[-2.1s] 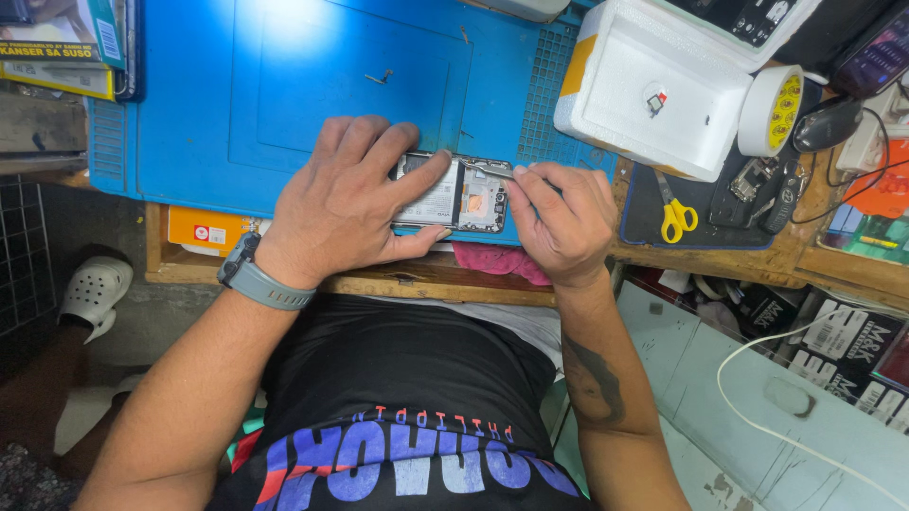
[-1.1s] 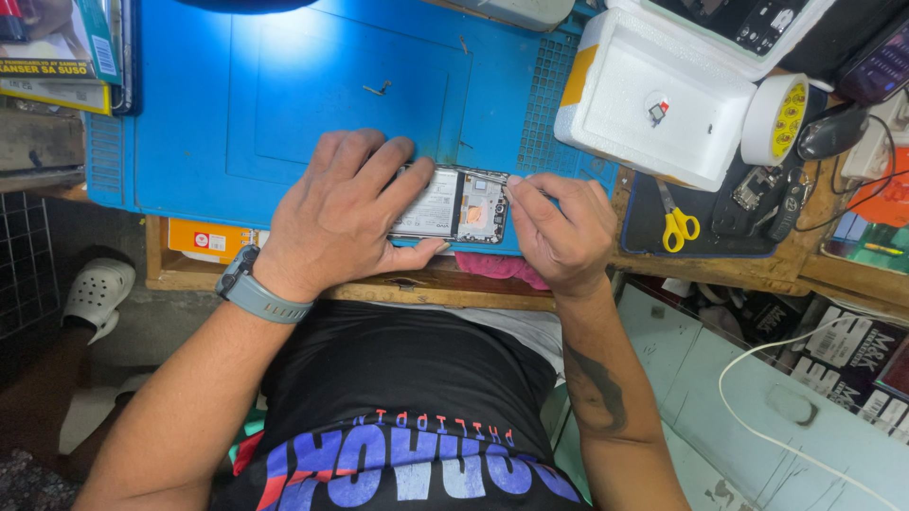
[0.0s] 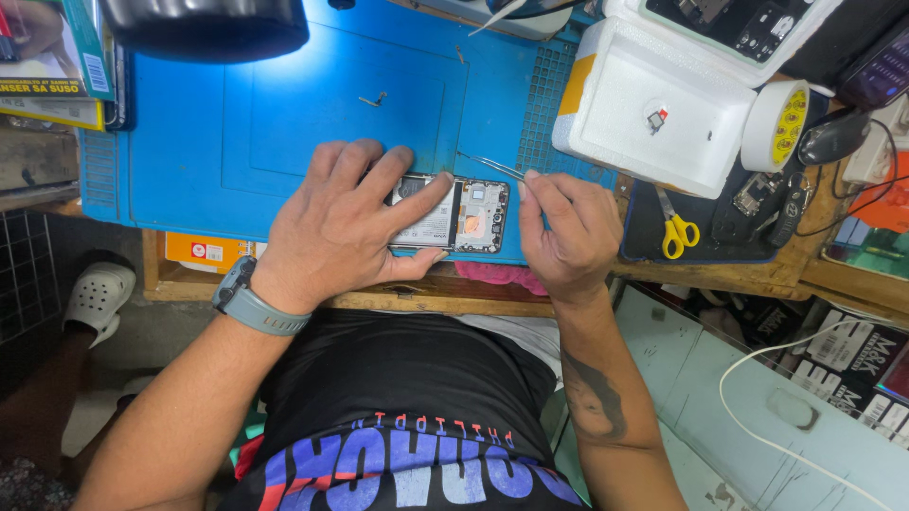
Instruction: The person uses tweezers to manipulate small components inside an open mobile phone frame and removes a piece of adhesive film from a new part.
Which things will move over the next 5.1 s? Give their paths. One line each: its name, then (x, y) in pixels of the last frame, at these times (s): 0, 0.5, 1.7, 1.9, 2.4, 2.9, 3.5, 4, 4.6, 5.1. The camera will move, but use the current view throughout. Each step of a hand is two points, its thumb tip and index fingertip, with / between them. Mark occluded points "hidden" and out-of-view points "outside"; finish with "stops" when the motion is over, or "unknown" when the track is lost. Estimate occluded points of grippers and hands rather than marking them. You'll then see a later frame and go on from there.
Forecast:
curved metal tweezers: (508, 170) (508, 169) (527, 199) (526, 201) stops
left hand: (440, 251)/(442, 178) (438, 251)/(441, 176) (440, 251)/(443, 175) (439, 250)/(430, 167) (438, 249)/(428, 167) (441, 249)/(431, 169) (442, 251)/(449, 171) (444, 248)/(455, 173) (444, 248)/(455, 174) (442, 248)/(420, 160)
right hand: (525, 185)/(531, 175) (521, 182)/(526, 171) (530, 210)/(537, 203) (530, 214)/(537, 207) (528, 212)/(536, 205) (525, 213)/(532, 206) stops

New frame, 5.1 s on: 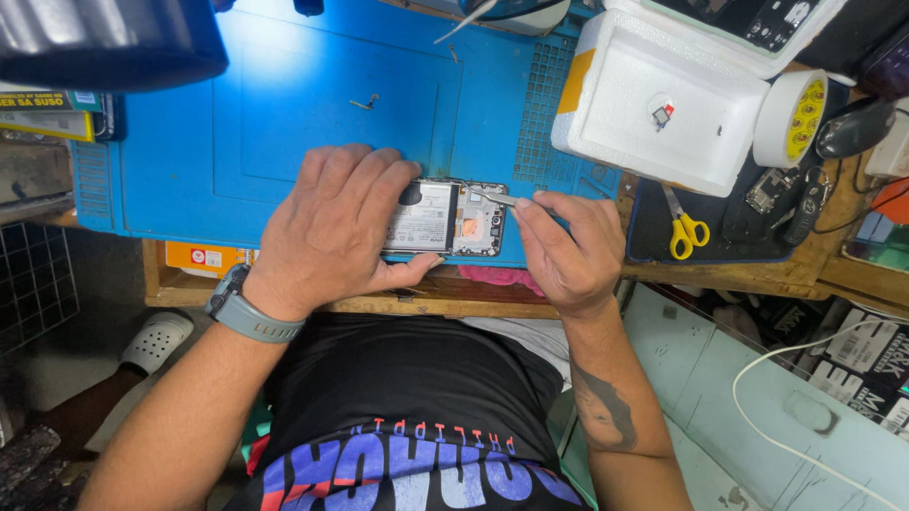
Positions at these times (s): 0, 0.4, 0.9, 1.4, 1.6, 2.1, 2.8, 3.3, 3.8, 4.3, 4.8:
curved metal tweezers: (513, 202) (517, 197) (535, 199) (537, 194) (527, 180) (529, 184) (518, 189) (517, 191) (518, 192) (515, 193) (514, 201)
left hand: (434, 252)/(407, 164) (428, 253)/(404, 166) (430, 257)/(402, 191) (430, 255)/(396, 192) (434, 258)/(389, 198) (420, 266)/(392, 205) (429, 281)/(414, 177) (431, 284)/(416, 178) (432, 285)/(414, 179) (435, 283)/(414, 179) (428, 259)/(409, 177)
right hand: (518, 212)/(522, 203) (522, 208)/(529, 200) (534, 206)/(546, 202) (535, 202)/(545, 194) (533, 193)/(543, 182) (537, 192)/(549, 185) (527, 197)/(537, 195) (526, 199)/(541, 196) (525, 199)/(539, 193) (522, 198)/(535, 193) (514, 208)/(531, 204)

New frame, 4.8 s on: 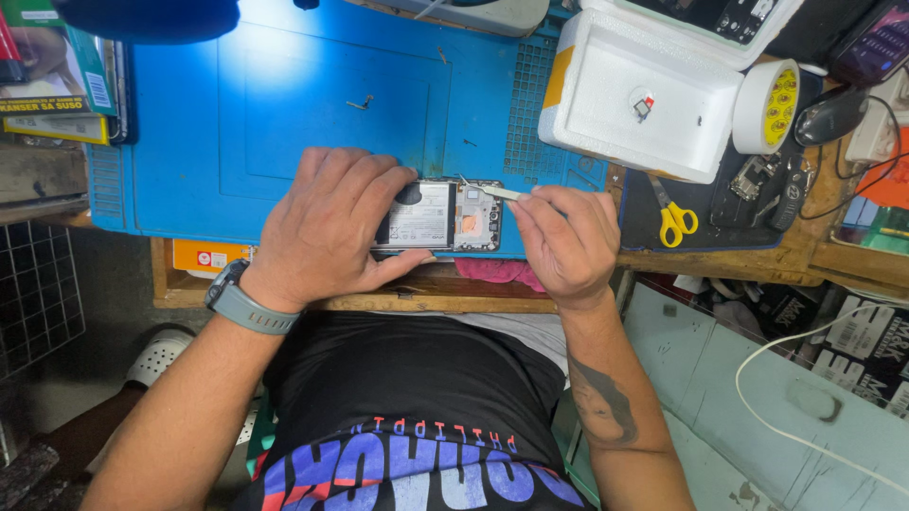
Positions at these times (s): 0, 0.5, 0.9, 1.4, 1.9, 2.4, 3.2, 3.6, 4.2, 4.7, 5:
curved metal tweezers: (510, 194) (498, 195) (490, 196) stops
right hand: (511, 202)/(526, 197) (503, 208)/(511, 198) (497, 209)/(503, 196) (495, 211)/(499, 198) (495, 211)/(499, 198) (497, 203)/(505, 197) (492, 207)/(498, 194) stops

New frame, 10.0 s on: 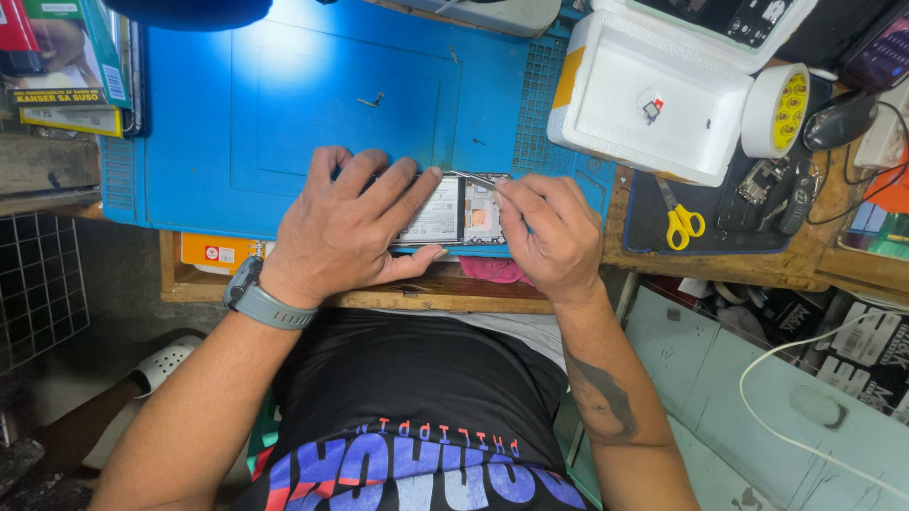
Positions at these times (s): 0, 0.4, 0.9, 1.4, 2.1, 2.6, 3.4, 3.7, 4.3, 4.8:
left hand: (440, 248)/(430, 171) (441, 250)/(430, 169) (438, 252)/(429, 174) (437, 252)/(429, 174) (439, 249)/(421, 174) (439, 253)/(435, 191) (438, 253)/(429, 183) stops

